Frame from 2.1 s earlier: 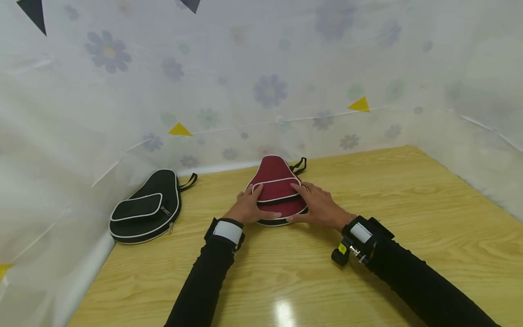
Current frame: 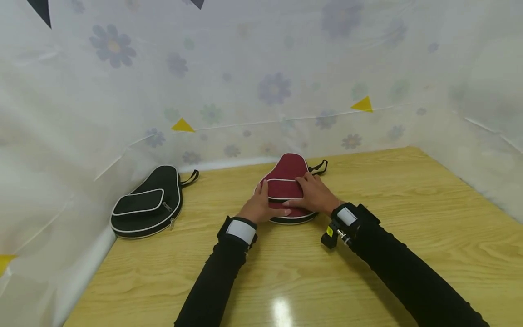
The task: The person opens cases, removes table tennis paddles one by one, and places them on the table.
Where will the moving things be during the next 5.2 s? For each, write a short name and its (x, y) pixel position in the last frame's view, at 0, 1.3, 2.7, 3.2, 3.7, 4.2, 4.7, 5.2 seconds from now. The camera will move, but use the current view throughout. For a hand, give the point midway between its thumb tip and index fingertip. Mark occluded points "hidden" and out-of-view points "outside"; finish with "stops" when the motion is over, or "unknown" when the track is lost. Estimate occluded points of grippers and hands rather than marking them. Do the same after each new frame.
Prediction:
maroon paddle case: (288, 188) (299, 193) (306, 199) stops
left hand: (280, 195) (276, 191) (272, 199) (273, 196) (273, 197) (267, 238) (272, 238) (269, 233)
right hand: (294, 191) (297, 209) (288, 219) (285, 212) (284, 210) (285, 200) stops

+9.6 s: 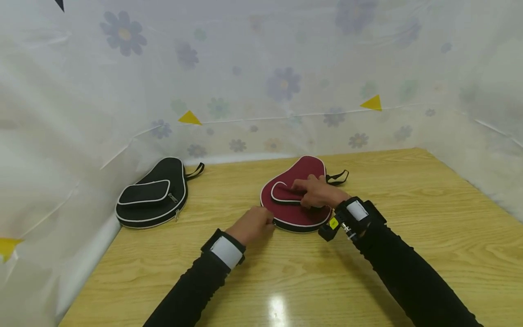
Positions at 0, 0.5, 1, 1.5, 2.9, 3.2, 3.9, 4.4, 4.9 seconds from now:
right hand: (301, 197) (305, 196) (286, 197) (279, 196) (282, 202) (285, 206) (297, 212) (289, 195) (286, 205)

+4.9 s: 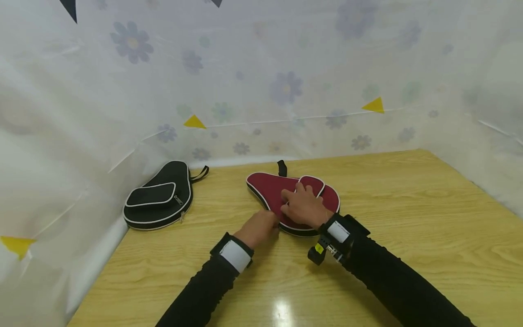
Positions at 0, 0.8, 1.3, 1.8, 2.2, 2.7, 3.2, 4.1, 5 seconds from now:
maroon paddle case: (295, 201) (297, 202) (296, 200) (297, 198) (298, 197) (298, 197) (300, 195) (302, 192) (304, 191)
right hand: (288, 206) (298, 210) (306, 210) (309, 207) (307, 203) (309, 197) (309, 196) (314, 193) (320, 184)

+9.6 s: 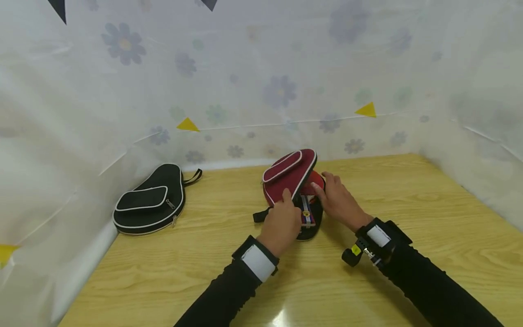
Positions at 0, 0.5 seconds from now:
maroon paddle case: (294, 193) (280, 196)
red table tennis paddle: (313, 188) (299, 185)
left hand: (294, 201) (271, 187)
right hand: (320, 180) (296, 203)

